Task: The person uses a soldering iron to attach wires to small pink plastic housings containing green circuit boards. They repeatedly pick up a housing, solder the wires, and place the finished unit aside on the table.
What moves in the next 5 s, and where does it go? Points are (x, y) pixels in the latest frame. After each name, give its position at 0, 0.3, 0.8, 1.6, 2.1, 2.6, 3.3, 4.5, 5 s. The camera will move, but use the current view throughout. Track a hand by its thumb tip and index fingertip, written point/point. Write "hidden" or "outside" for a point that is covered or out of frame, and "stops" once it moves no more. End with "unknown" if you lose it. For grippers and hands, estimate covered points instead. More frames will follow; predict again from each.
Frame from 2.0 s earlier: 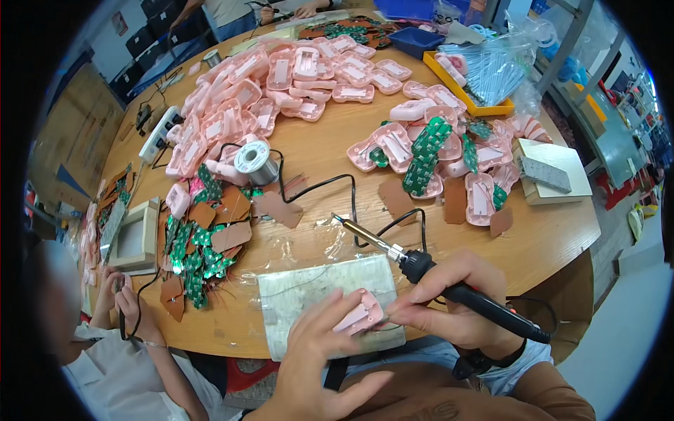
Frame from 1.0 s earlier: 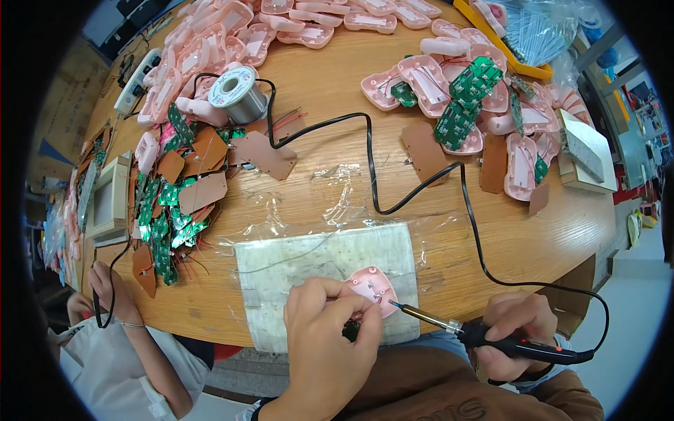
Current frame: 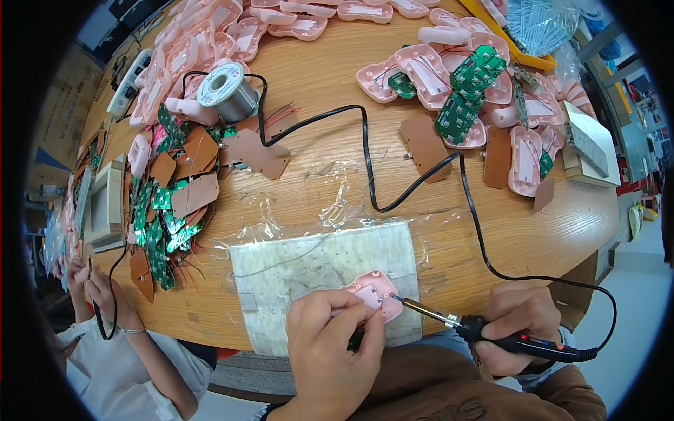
black soldering iron: (474, 328) (472, 327) (473, 328) (460, 327) (456, 337) (488, 323) (507, 320) (576, 235) (570, 246)
pink plastic housing: (368, 298) (367, 298) (366, 297) (369, 306) (368, 305) (366, 304) (356, 302) (522, 68) (522, 68)
green circuit board with wires: (355, 339) (353, 339) (352, 339) (352, 330) (353, 331) (350, 328) (348, 332) (544, 97) (544, 97)
pink plastic housing: hidden hidden hidden hidden hidden hidden hidden (291, 38) (336, 246)
left hand: (375, 316)/(367, 316) (374, 316)/(365, 316) (374, 316)/(366, 314) (368, 310)/(362, 310) (370, 311)/(365, 311) (371, 314)/(365, 317) (369, 325)/(354, 293) (274, 27)/(265, 28) (290, 255)/(292, 244)
right hand: (473, 346)/(488, 332) (471, 345)/(488, 330) (472, 346)/(488, 330) (460, 344)/(476, 330) (458, 353)/(468, 348) (487, 338)/(505, 322) (503, 334)/(525, 317) (586, 250)/(586, 239) (576, 265)/(580, 248)

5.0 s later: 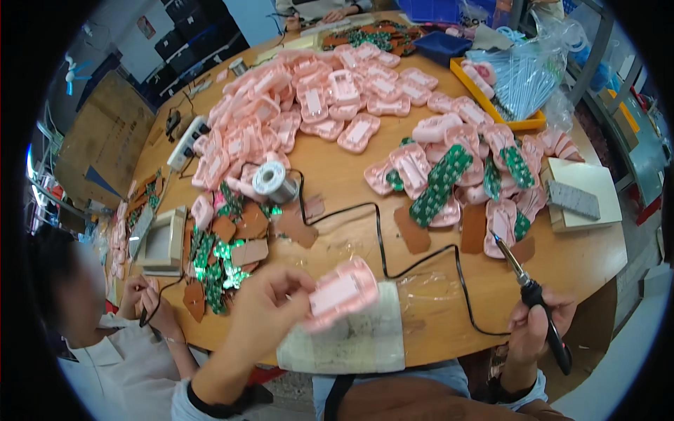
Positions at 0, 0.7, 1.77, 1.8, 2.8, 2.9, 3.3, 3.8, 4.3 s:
black soldering iron: (533, 295) (513, 327) (424, 372) (424, 372) (428, 379) (445, 371) (481, 345) (462, 349) (458, 352)
pink plastic housing: (340, 293) (353, 348) stops
green circuit board with wires: hidden hidden hidden hidden hidden hidden (205, 299) (217, 291) (211, 290)
green circuit board with wires: hidden hidden hidden hidden hidden hidden hidden (240, 276) (237, 301)
thin solder wire strand: hidden (363, 279) (353, 327) (354, 327) (350, 319) (344, 319) (322, 317) stops
left hand: (311, 296)/(314, 290) (371, 289)/(364, 283) (367, 356)/(361, 349) (367, 356)/(362, 350) (350, 354)/(347, 349) (326, 332)/(323, 324) (260, 297)/(253, 288) (215, 299)/(207, 295) (197, 302)/(197, 292)
right hand: (537, 310)/(547, 296) (511, 346)/(532, 325) (422, 388)/(429, 381) (422, 389)/(428, 381) (430, 392)/(436, 388) (441, 386)/(455, 380) (478, 359)/(501, 345) (460, 364)/(480, 350) (461, 370)/(477, 346)

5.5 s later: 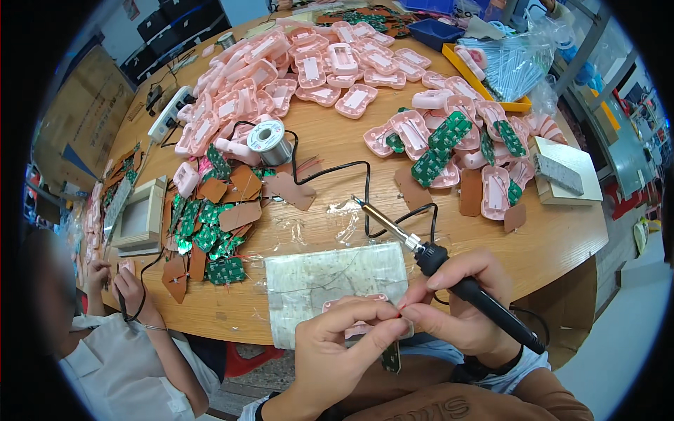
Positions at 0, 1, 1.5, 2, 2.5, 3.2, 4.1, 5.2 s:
black soldering iron: (434, 261) (448, 346) (450, 340) (448, 340) (451, 335) (438, 334) (453, 325) (468, 325)
green circuit board with wires: (391, 353) (356, 346) (355, 347) (354, 346) (351, 346) hidden hidden hidden
left hand: (395, 327)/(393, 316) (369, 333)/(368, 329) (370, 333)/(369, 329) (368, 332)/(367, 329) (370, 330)/(367, 329) (371, 323)/(365, 324) stops
right hand: (407, 315)/(429, 280) (444, 362)/(454, 349) (446, 356)/(458, 344) (445, 355)/(458, 344) (447, 351)/(462, 338) (436, 349)/(448, 338) (450, 339)/(464, 327) (464, 339)/(480, 326)

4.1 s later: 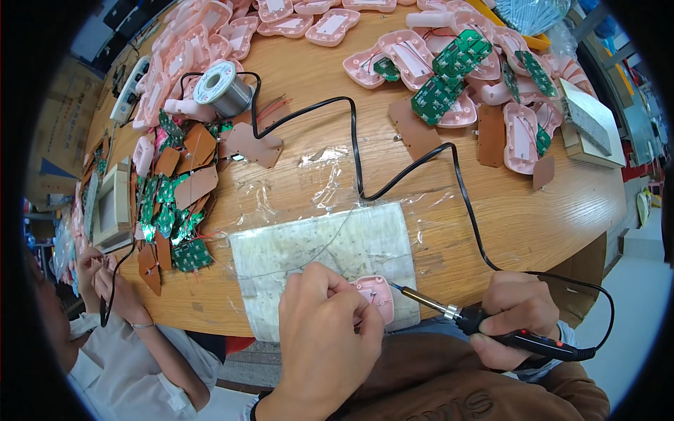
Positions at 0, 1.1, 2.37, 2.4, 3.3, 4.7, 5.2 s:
black soldering iron: (472, 321) (489, 320) (528, 276) (526, 273) (523, 263) (494, 314) (471, 319)
pink plastic housing: (359, 301) (353, 292) (498, 28) stops
pink plastic housing: (275, 7) (275, 7) hidden hidden (369, 295) stops
thin solder wire strand: (303, 264) (303, 264) (303, 264) (303, 264) (303, 264) (337, 263) (338, 262)
left hand: (364, 311)/(359, 311) (368, 315)/(359, 308) outside (346, 8)/(314, 9) (349, 319)/(342, 281) (374, 306)/(367, 303) (375, 306)/(370, 303)
right hand: (466, 337)/(486, 328) (483, 335)/(506, 325) (520, 292)/(544, 276) (519, 290)/(543, 274) (521, 282)/(545, 260) (483, 340)/(513, 315) (466, 340)/(483, 328)

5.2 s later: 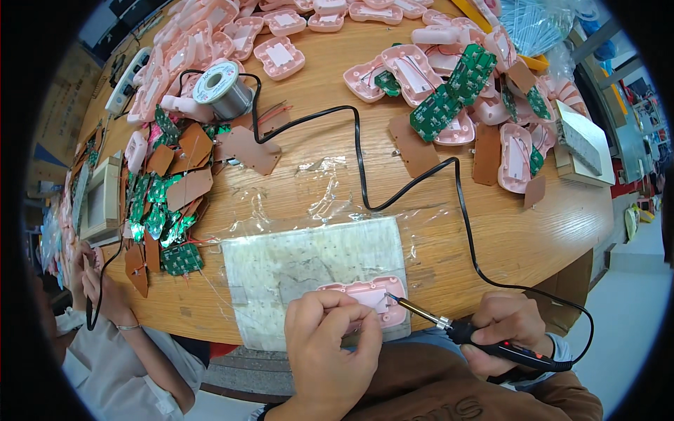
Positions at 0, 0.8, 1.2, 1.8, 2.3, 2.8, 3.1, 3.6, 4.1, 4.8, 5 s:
black soldering iron: (462, 332) (466, 336) (483, 327) (500, 292) (523, 285) (450, 300) (529, 259) (525, 224) (515, 267) (501, 336) (477, 342)
green circuit board with wires: hidden hidden hidden hidden (165, 188) (385, 297) (395, 302) (383, 345) (435, 395) (356, 338) (356, 340)
thin solder wire strand: (332, 274) (330, 274) (318, 273) (297, 271) stops
left hand: (367, 318)/(363, 315) (372, 325)/(364, 323) (345, 308)/(343, 304) (158, 172)/(150, 167) (117, 195)/(132, 182) (345, 284)/(351, 287) (339, 292)/(343, 292) (319, 347)/(319, 336) (437, 354)/(431, 327) (370, 319)/(365, 318) (370, 321)/(365, 321)
right hand: (456, 352)/(474, 340) (465, 352)/(482, 342) (479, 346)/(499, 331) (498, 313)/(521, 293) (534, 325)/(539, 266) (404, 342)/(406, 355) (445, 326)/(484, 327) (468, 299)/(519, 259) (453, 352)/(503, 304) (489, 352)/(518, 332) (473, 357)/(495, 341)

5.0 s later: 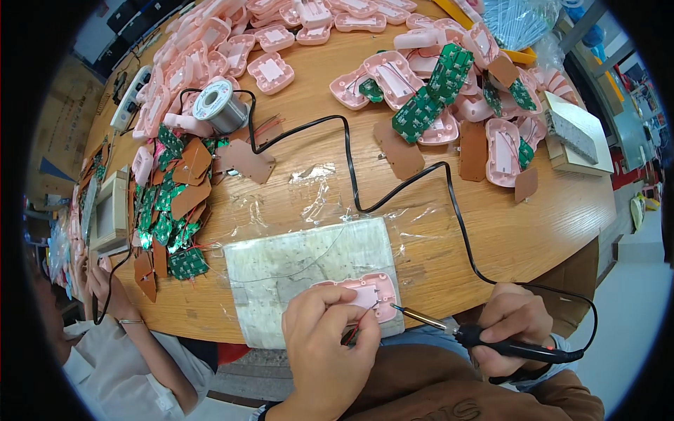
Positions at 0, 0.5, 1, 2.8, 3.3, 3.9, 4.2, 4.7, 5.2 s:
black soldering iron: (470, 337) (451, 337) (461, 331) (482, 309) (496, 299) (520, 279) (498, 297) (515, 258) (450, 250)
pink plastic housing: (359, 300) (360, 299) (361, 299) (380, 294) (378, 293) (363, 292) (355, 125) (447, 80) (447, 80)
green circuit board with wires: (350, 336) (350, 337) (351, 335) hidden hidden hidden (359, 201) (464, 113) (464, 113)
left hand: (363, 318)/(358, 318) (365, 318)/(362, 317) (366, 317)/(360, 316) (386, 296)/(382, 298) (385, 294)/(381, 296) (374, 321)/(367, 272) (394, 158)/(347, 112) (458, 268)/(454, 259) (454, 307)/(471, 293)
right hand: (467, 353)/(486, 335) (452, 354)/(463, 348) (461, 347)/(475, 338) (479, 330)/(496, 315) (493, 317)/(515, 301) (516, 297)/(539, 281) (496, 309)/(516, 301) (503, 282)/(531, 267) (438, 365)/(493, 251)

